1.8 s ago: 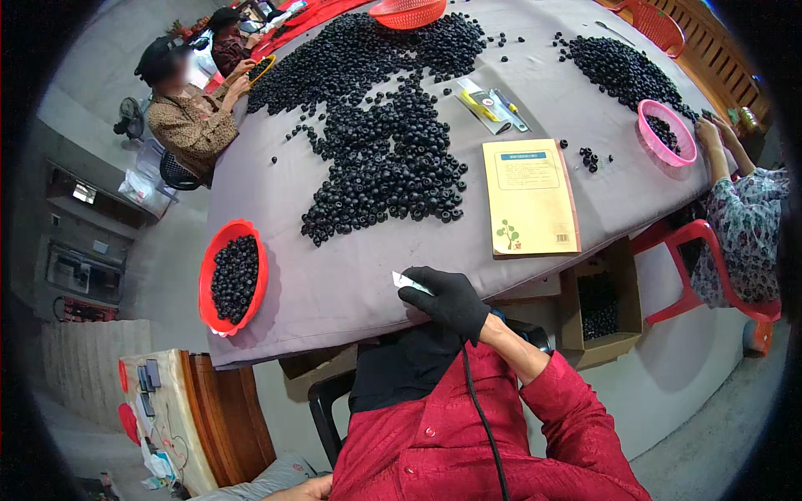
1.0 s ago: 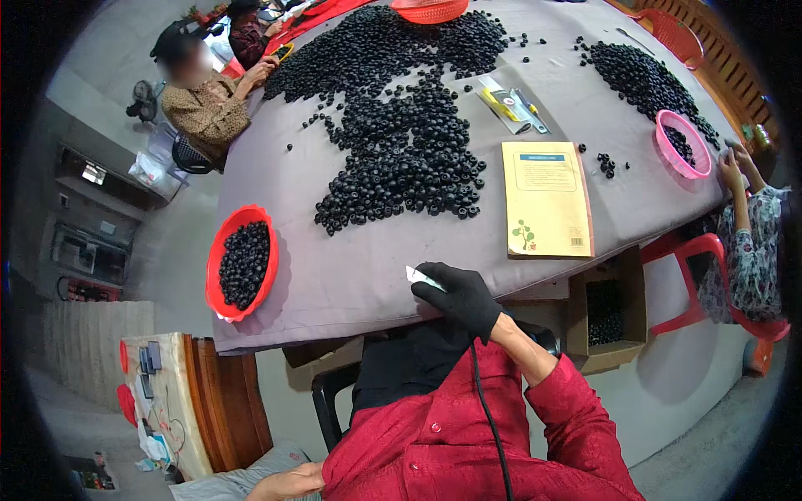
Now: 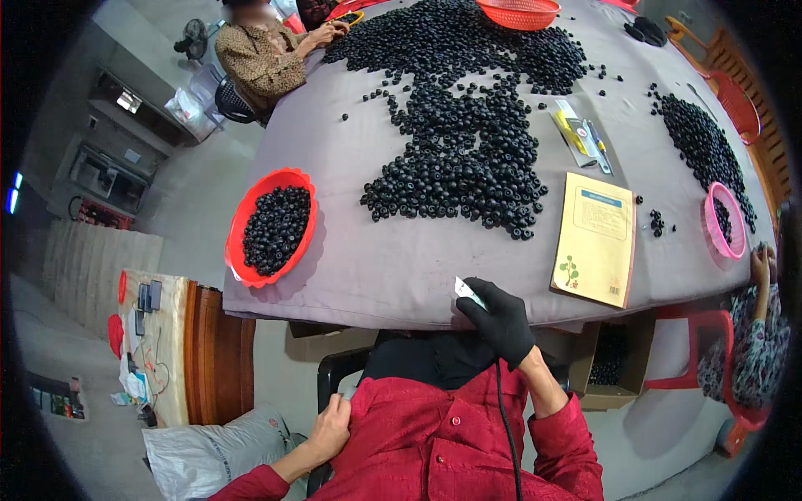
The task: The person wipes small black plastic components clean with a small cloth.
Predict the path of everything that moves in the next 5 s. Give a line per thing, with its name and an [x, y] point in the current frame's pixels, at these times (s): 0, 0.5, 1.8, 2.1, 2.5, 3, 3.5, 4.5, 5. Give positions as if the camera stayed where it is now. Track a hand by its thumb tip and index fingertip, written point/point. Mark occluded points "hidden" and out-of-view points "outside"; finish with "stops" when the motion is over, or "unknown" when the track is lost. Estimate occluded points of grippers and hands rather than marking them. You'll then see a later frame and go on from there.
small white-wrapped blade tool: [467, 292] [473, 296] [483, 254] [479, 259] [479, 267] [469, 273] stops
left hand: [346, 417]/[350, 401] [373, 359]/[376, 352] [448, 259]/[454, 263] [467, 261]/[470, 259] [461, 262]/[467, 258] [459, 263]/[467, 257] stops
right hand: [463, 305]/[466, 285] [466, 309]/[472, 289] [482, 266]/[481, 259] [479, 266]/[477, 255] [480, 276]/[479, 263] [470, 283]/[471, 266] stops

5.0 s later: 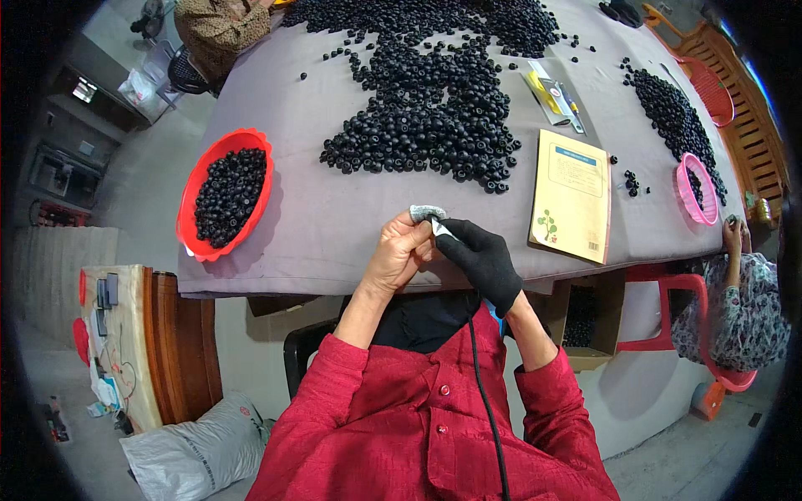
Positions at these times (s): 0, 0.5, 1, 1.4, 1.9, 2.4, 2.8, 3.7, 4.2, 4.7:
small white-wrapped blade tool: [440, 229] [444, 230] [454, 224] [467, 212] [466, 217] [460, 218] [460, 223] [447, 229] stops
small black plastic component: hidden hidden hidden hidden hidden [375, 175] [443, 218] [433, 215] stops
left hand: [429, 220]/[440, 215] [431, 221]/[441, 217] [433, 222]/[439, 220] [269, 200]/[264, 195] [379, 180]/[367, 173] [382, 175]/[375, 165] [434, 215]/[440, 215] [431, 218]/[439, 211] stops
right hand: [446, 240]/[442, 226] [448, 239]/[443, 227] [456, 232]/[454, 222] [467, 221]/[463, 213] [461, 230]/[461, 214] [458, 229]/[457, 215] [454, 230]/[453, 217] [445, 241]/[444, 222] stops

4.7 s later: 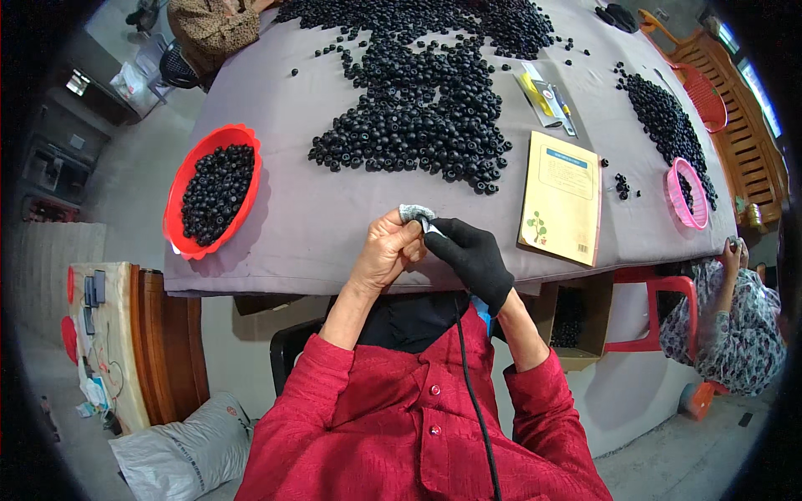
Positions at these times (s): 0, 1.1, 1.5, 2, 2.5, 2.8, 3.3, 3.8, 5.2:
small white-wrapped blade tool: [431, 229] [430, 230] [430, 229] [430, 227] [444, 221] [443, 221] [440, 223] [446, 219] [437, 228]
left hand: [419, 221]/[427, 218] [417, 221]/[428, 215] [418, 222]/[429, 218] [417, 222]/[427, 219] [247, 197]/[242, 192] [299, 185]/[293, 186] [361, 169]/[354, 160] [415, 227]/[414, 210] [415, 215]/[423, 210]

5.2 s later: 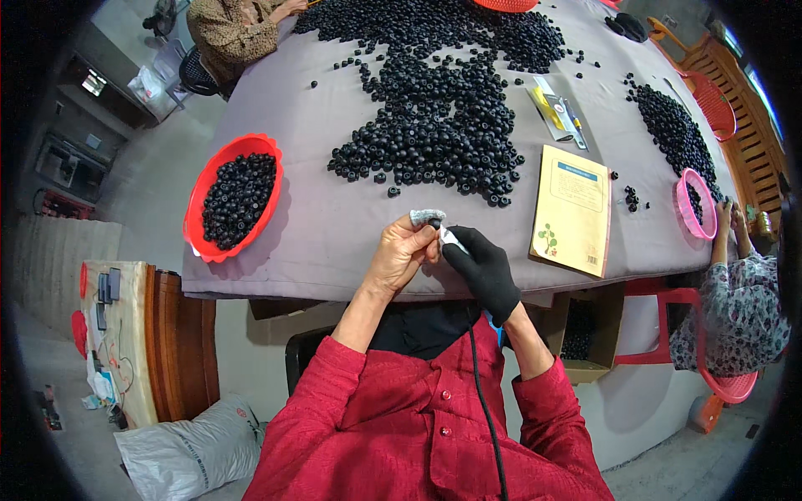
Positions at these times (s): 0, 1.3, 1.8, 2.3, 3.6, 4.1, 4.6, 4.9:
left hand: [430, 226]/[437, 221] [434, 233]/[442, 230] [431, 231]/[440, 227] [432, 231]/[440, 232] [424, 237]/[431, 234] [241, 203]/[236, 199] [398, 191]/[386, 192] [403, 201]/[395, 195]

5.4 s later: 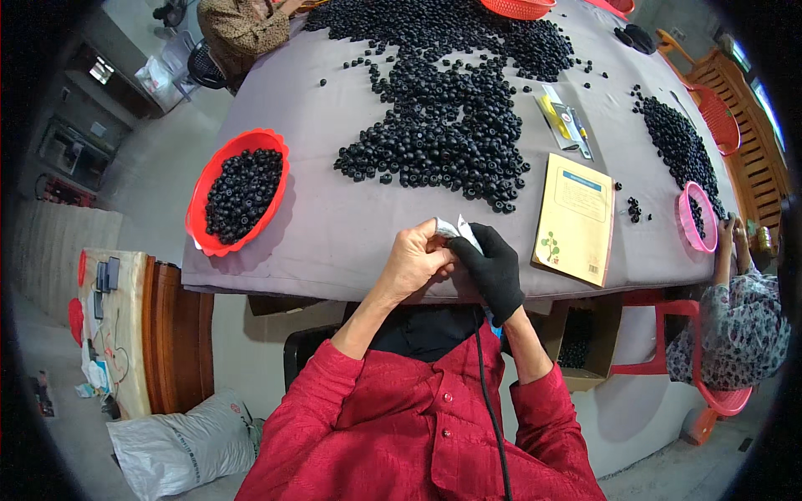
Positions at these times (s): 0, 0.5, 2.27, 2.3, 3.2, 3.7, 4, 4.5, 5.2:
small white-wrapped blade tool: [467, 233] [466, 237] [449, 247] [449, 247] [446, 247] [444, 252] [447, 249] [453, 245] [455, 240]
left hand: [456, 250]/[457, 241] [448, 257]/[454, 250] [436, 237]/[446, 232] [436, 237]/[445, 232] [435, 241]/[445, 240] [435, 240]/[445, 235] [435, 240]/[444, 236] [423, 241]/[430, 237] [363, 191]/[358, 185]
right hand: [459, 243]/[462, 230] [454, 244]/[463, 229] [451, 256]/[449, 240] [451, 257]/[449, 240] [450, 257]/[445, 246] [450, 262]/[445, 250] [450, 257]/[445, 247] [456, 254]/[451, 245] [456, 250]/[453, 241]

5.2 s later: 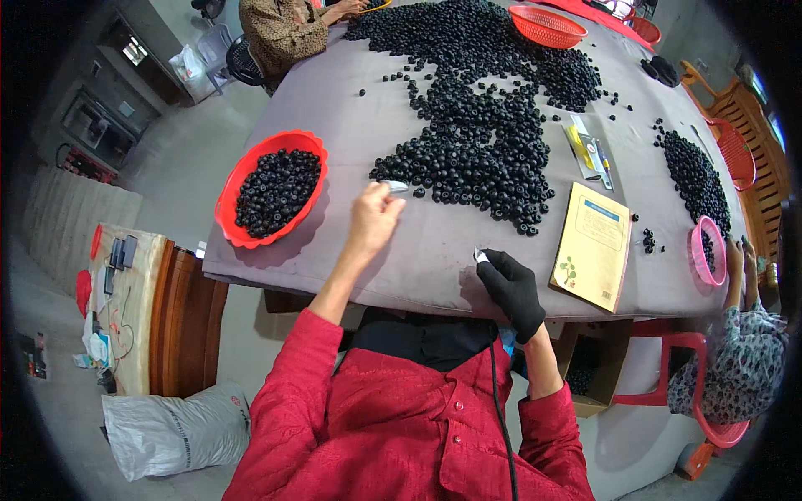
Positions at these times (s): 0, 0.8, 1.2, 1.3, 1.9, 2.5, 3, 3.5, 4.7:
small black plastic component: [419, 193] [465, 243] [465, 248] [464, 247] [463, 249] [464, 252] [466, 255] [464, 252] [439, 251]
left hand: [398, 202]/[393, 195] [463, 245]/[468, 242] [462, 250]/[470, 246] [462, 251]/[470, 246] [462, 250]/[470, 247] [462, 253]/[469, 250] [464, 256]/[471, 253] [462, 253]/[471, 251] [439, 252]/[446, 249]

